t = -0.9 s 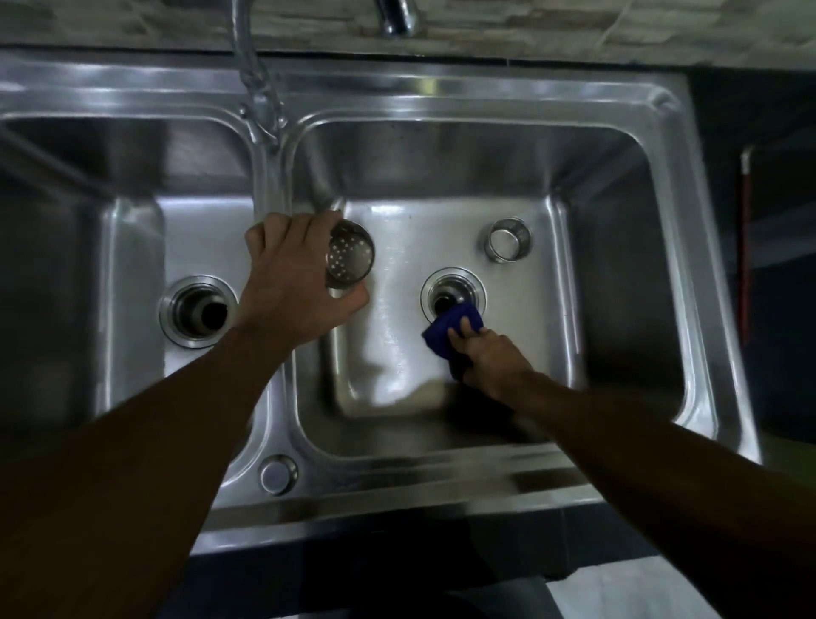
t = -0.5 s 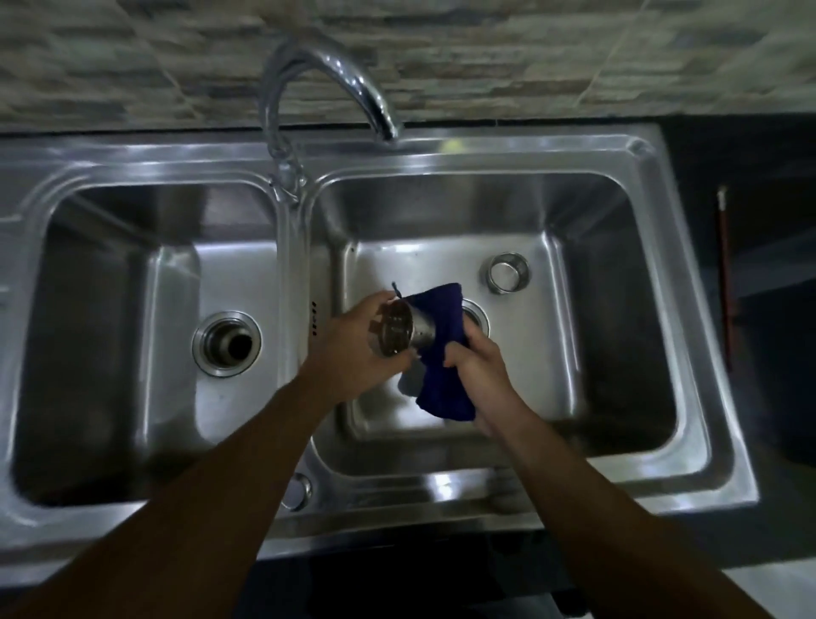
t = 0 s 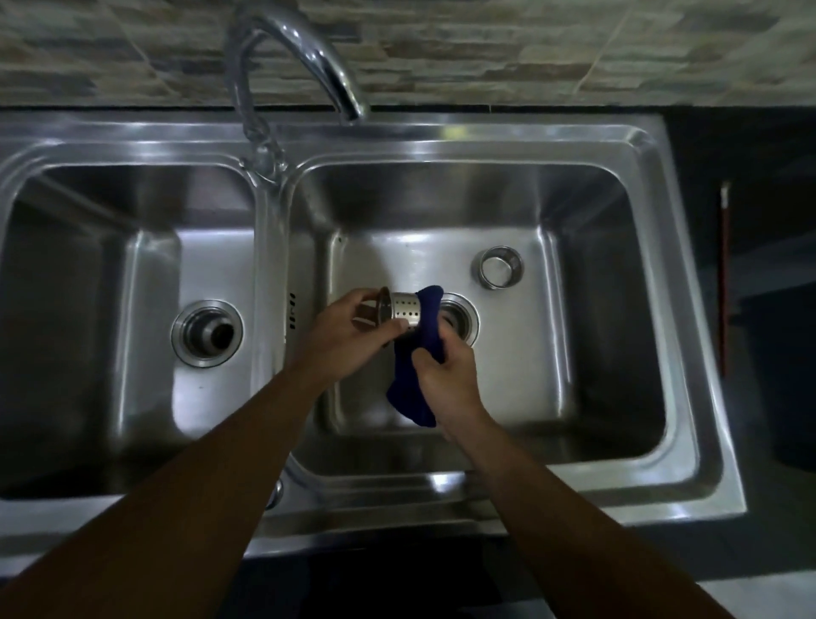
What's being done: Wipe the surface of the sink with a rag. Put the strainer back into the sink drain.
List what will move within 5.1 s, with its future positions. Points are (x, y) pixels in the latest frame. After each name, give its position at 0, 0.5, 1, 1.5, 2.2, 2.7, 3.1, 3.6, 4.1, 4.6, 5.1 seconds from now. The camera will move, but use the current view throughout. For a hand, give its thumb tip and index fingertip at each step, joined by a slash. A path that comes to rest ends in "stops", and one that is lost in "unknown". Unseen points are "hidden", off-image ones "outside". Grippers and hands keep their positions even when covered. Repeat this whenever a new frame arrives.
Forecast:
blue rag: (414, 361) (461, 350) (483, 377) (449, 387) (554, 419) (789, 398) (745, 436) (751, 412) (807, 432) (782, 440) (782, 440)
perforated metal strainer cup: (399, 310) (400, 289) (399, 278) stops
left hand: (404, 324)/(386, 293) (421, 306)/(402, 272) (416, 295)/(384, 254) (436, 404)/(440, 362) (561, 439)/(567, 429) outside (789, 495)/(764, 431) (784, 467)/(776, 403) (701, 429)/(702, 386) (482, 344)/(484, 302) (338, 315)/(336, 273)
right hand: (421, 358)/(409, 325) (475, 359)/(458, 328) (489, 380)/(481, 363) (456, 420)/(453, 384) (671, 487)/(625, 453) outside outside (810, 452)/outside (773, 449)/(800, 396) (561, 364)/(570, 309) (479, 317)/(490, 268)

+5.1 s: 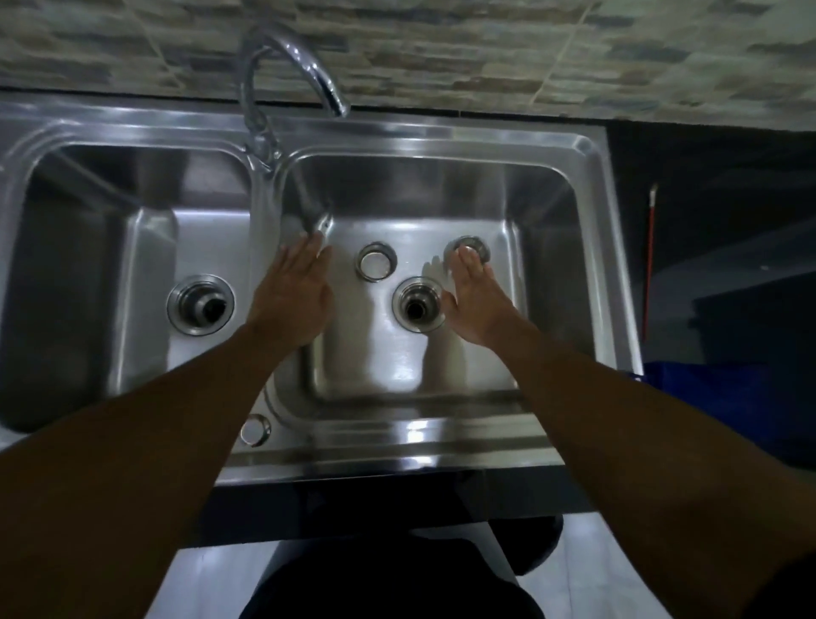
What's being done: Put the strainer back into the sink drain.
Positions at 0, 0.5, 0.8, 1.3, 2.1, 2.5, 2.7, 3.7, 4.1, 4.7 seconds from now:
perforated metal strainer cup: (375, 262) (375, 262) (375, 262) (375, 262) (375, 262) (375, 262) (375, 262) (375, 277) (286, 247) (189, 297)
perforated metal strainer cup: (468, 250) (468, 250) (463, 253) (425, 291) (414, 303) (414, 304) (412, 301) hidden hidden (393, 304)
left hand: (322, 283)/(322, 249) (313, 262)/(304, 223) (318, 264)/(304, 224) (316, 261)/(304, 224) (317, 260)/(307, 227) (317, 261)/(308, 228) (316, 263)/(308, 228) (293, 266)/(274, 224) (107, 302)/(75, 252) (10, 312)/outside
right hand: (446, 292)/(456, 251) (452, 267)/(476, 232) (448, 257)/(477, 229) (416, 309)/(427, 265) (406, 315)/(420, 288) (409, 318)/(422, 290) (401, 307)/(417, 278) (360, 304)/(373, 247) (251, 276)/(282, 209) (175, 328)/(170, 273)

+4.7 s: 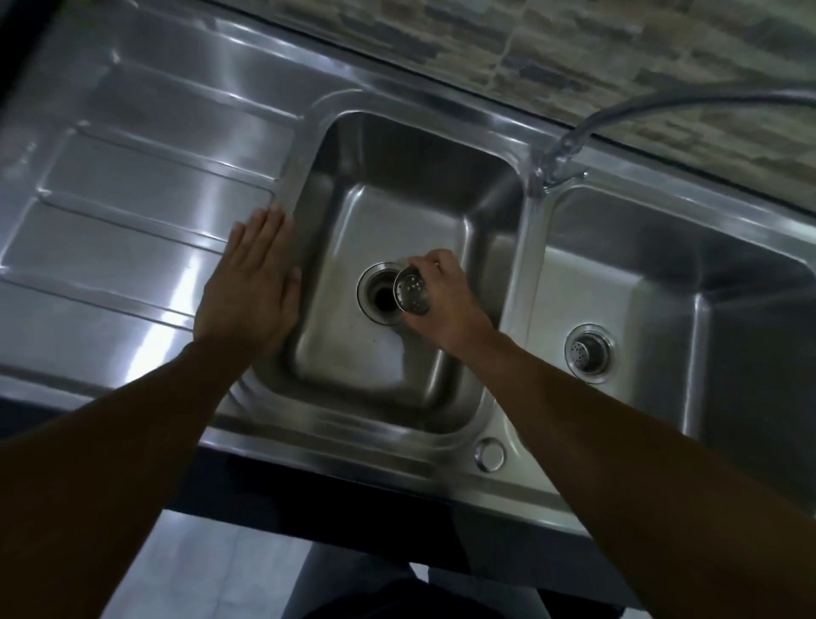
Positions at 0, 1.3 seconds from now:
perforated metal strainer cup: (412, 290) (384, 294)
right hand: (403, 320)/(411, 263) (374, 314)/(390, 276)

